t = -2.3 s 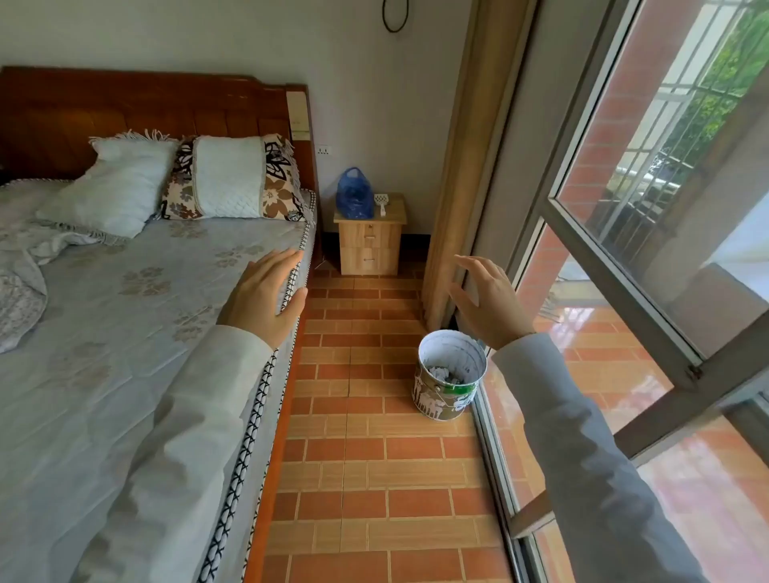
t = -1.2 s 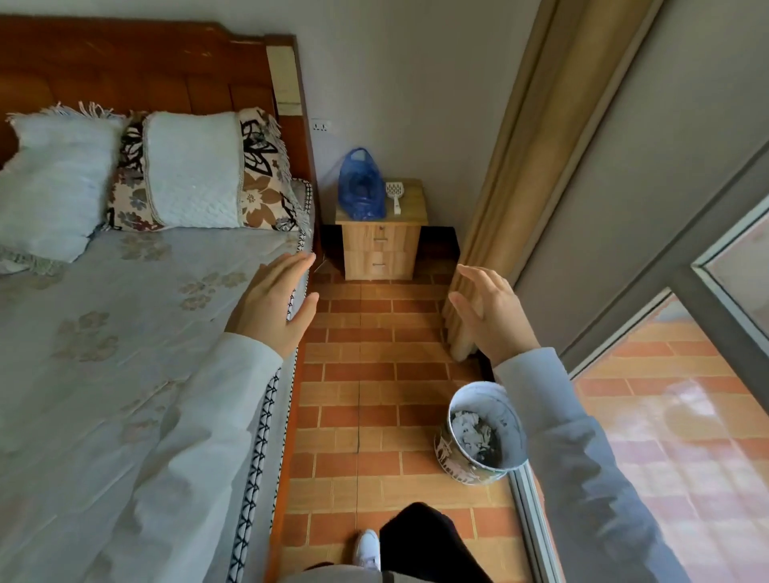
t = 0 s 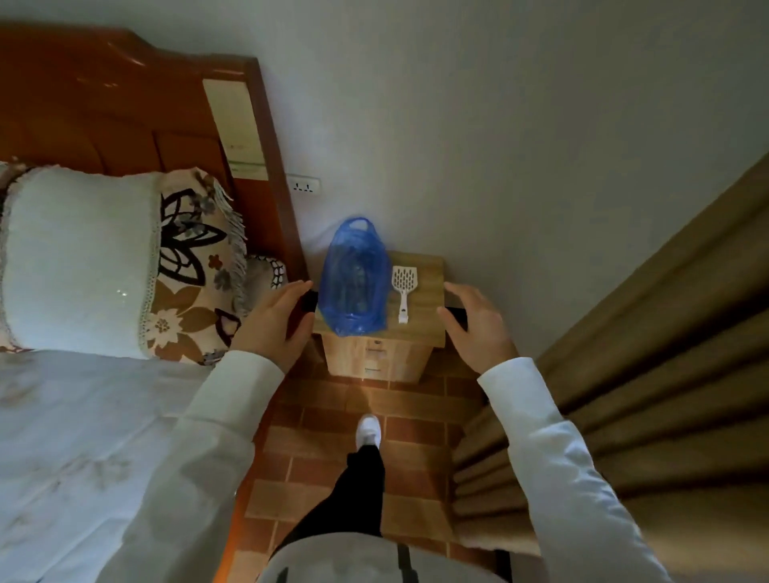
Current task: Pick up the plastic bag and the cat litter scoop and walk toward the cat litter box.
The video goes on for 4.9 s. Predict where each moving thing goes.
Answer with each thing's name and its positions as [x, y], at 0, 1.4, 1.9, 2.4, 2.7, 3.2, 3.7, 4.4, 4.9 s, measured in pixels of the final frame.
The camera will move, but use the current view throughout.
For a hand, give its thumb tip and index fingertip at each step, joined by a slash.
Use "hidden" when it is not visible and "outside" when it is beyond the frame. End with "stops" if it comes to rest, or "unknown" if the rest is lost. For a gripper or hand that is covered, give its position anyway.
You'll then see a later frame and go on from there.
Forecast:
blue plastic bag: [354, 280] [354, 280] [351, 270] [348, 258] [342, 260] [331, 267] [316, 332] outside outside
white slotted litter scoop: [405, 286] [405, 286] [404, 268] [404, 246] [383, 236] [353, 237] [300, 285] outside outside
left hand: [308, 313]/[308, 284] [341, 303]/[325, 321] unknown
right hand: [441, 308]/[446, 283] [398, 287]/[405, 286] unknown

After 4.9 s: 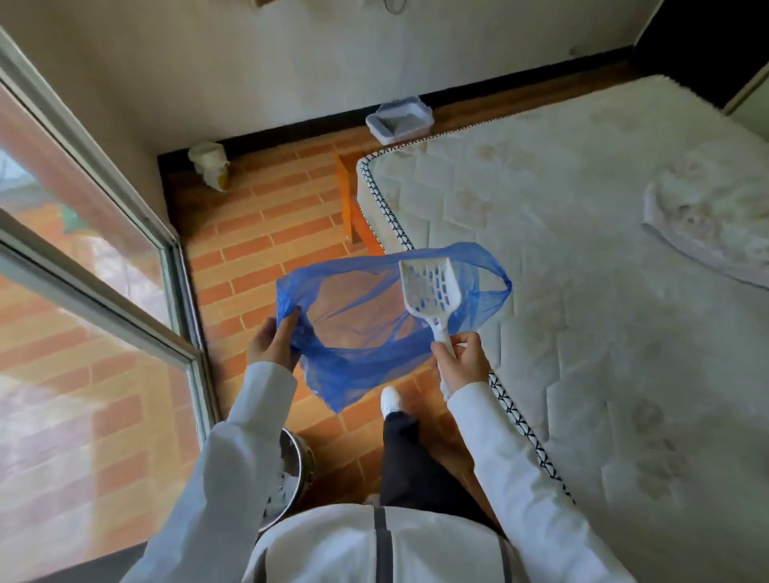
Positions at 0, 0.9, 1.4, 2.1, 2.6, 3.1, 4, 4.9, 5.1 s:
blue plastic bag: [373, 319] [270, 83] [240, 12] outside outside outside outside outside outside
white slotted litter scoop: [433, 301] [308, 88] [286, 23] outside outside outside outside outside outside
left hand: [294, 312]/[299, 313] [219, 92]/[220, 85] [205, 16]/[208, 12] outside outside outside outside outside outside
right hand: [434, 345]/[447, 344] [323, 119]/[329, 118] [296, 56]/[300, 49] [319, 3]/outside outside outside outside outside outside

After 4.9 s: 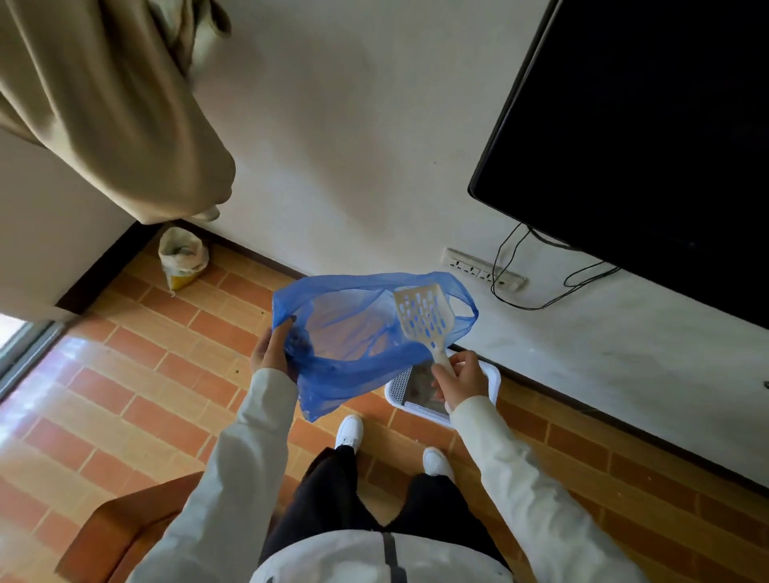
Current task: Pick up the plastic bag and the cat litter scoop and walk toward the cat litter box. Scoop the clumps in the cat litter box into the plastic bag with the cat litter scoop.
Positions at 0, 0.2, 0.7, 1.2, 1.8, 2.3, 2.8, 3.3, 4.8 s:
blue plastic bag: [358, 337] [369, 340] [372, 356] [354, 356] [359, 358] [356, 367] stops
white slotted litter scoop: [428, 325] [427, 332] [410, 337] [373, 347] [371, 351] [402, 363] [435, 391] [420, 396] [423, 375]
left hand: [291, 321]/[291, 319] [308, 342]/[309, 339] [318, 375]/[319, 372] [319, 378]/[318, 376] [342, 384]/[339, 382] [366, 399]/[358, 386] [387, 393]/[383, 383] [385, 397]/[384, 386] [377, 397]/[375, 383]
right hand: [431, 363]/[446, 361] [440, 365]/[453, 363] [426, 363]/[433, 357] [386, 366]/[390, 361] [383, 363]/[387, 360] [413, 374]/[418, 372] [448, 394]/[453, 393] [428, 399]/[432, 397] [434, 386]/[438, 385]

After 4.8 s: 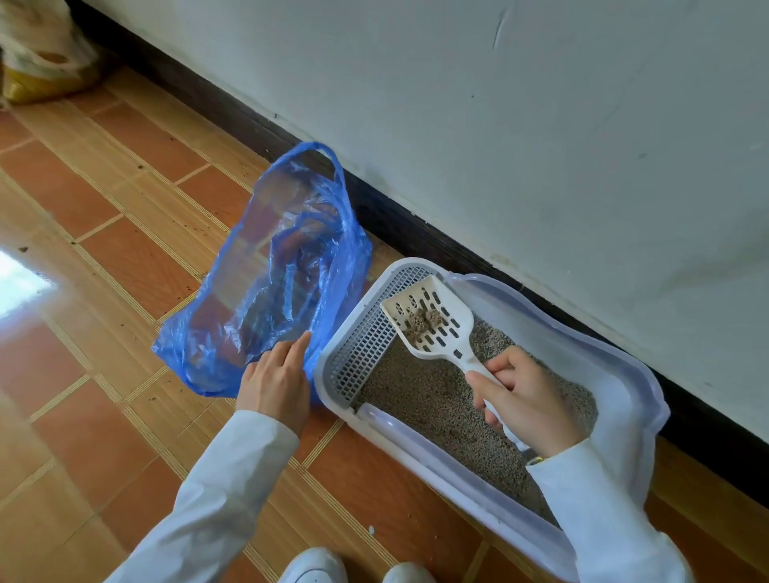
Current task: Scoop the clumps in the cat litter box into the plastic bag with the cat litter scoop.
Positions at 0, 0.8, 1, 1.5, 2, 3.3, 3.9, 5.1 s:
white slotted litter scoop: [440, 333] [313, 286] [326, 292] [335, 273] [485, 373] [471, 360] [477, 348] [323, 270]
left hand: [295, 371]/[303, 331] [297, 413]/[312, 358] [294, 415]/[313, 363] [283, 400]/[305, 352] [332, 367]/[345, 339] [340, 374]/[361, 354] [340, 373]/[358, 351] [319, 384]/[339, 359]
right hand: [468, 373]/[481, 373] [347, 301]/[335, 271] [362, 301]/[346, 275] [374, 296]/[366, 273] [514, 413]/[524, 411] [495, 399]/[502, 398] [505, 393]/[516, 394] [362, 285]/[347, 261]

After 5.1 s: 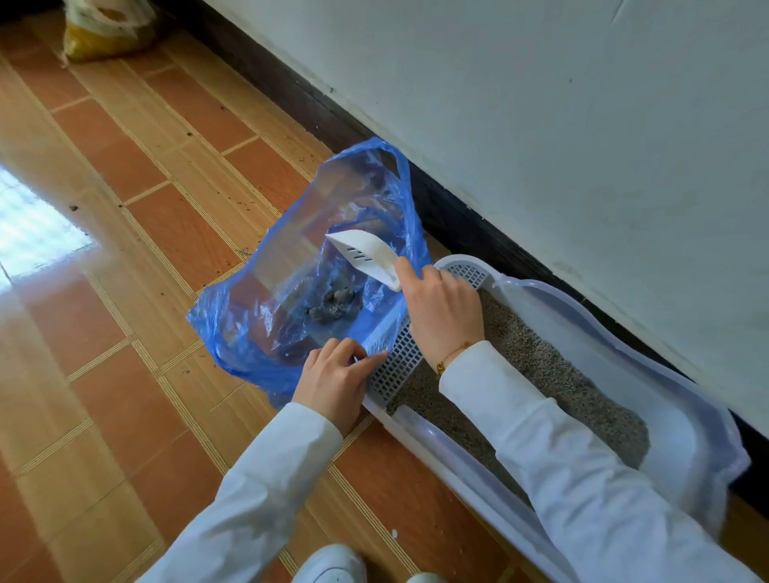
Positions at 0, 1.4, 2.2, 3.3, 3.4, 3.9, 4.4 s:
white slotted litter scoop: [375, 262] [587, 482] [490, 436] [536, 362] [527, 365] [460, 403] [470, 402]
left hand: [358, 381]/[381, 358] [393, 377]/[410, 357] [381, 374]/[408, 357] [378, 369]/[387, 346] [374, 371]/[387, 352] [367, 379]/[388, 356] [367, 372]/[388, 354]
right hand: [415, 283]/[402, 255] [624, 489]/[639, 496] [506, 452]/[520, 455] [568, 402]/[577, 413] [560, 403]/[572, 413] [481, 413]/[496, 419] [497, 422]/[510, 428]

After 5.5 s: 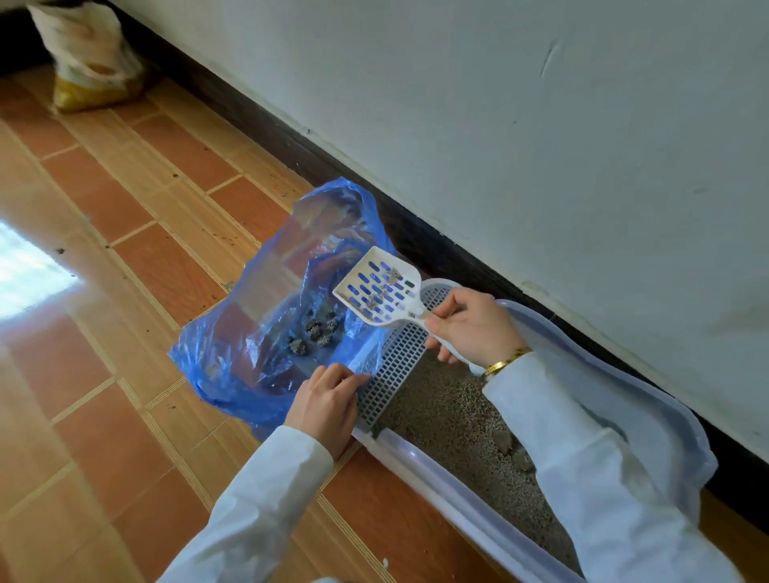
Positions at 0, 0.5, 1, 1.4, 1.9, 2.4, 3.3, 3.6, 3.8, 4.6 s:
white slotted litter scoop: [389, 296] [343, 298] [444, 334] [598, 471] [578, 494] [532, 442] [558, 400] [537, 372] [478, 332] [350, 286]
left hand: [350, 401]/[366, 383] [352, 390]/[369, 367] [362, 386]/[375, 355] [383, 396]/[397, 368] [386, 396]/[398, 371] [386, 397]/[400, 373] [376, 395]/[387, 360] [362, 386]/[365, 354] [359, 391]/[366, 365] [350, 391]/[372, 365]
right hand: [420, 313]/[437, 322] [386, 306]/[370, 292] [471, 359]/[484, 368] [636, 488]/[651, 505] [617, 502]/[620, 513] [556, 466]/[568, 480] [591, 452]/[599, 465] [566, 419]/[574, 428] [508, 373]/[516, 384] [392, 303]/[381, 285]

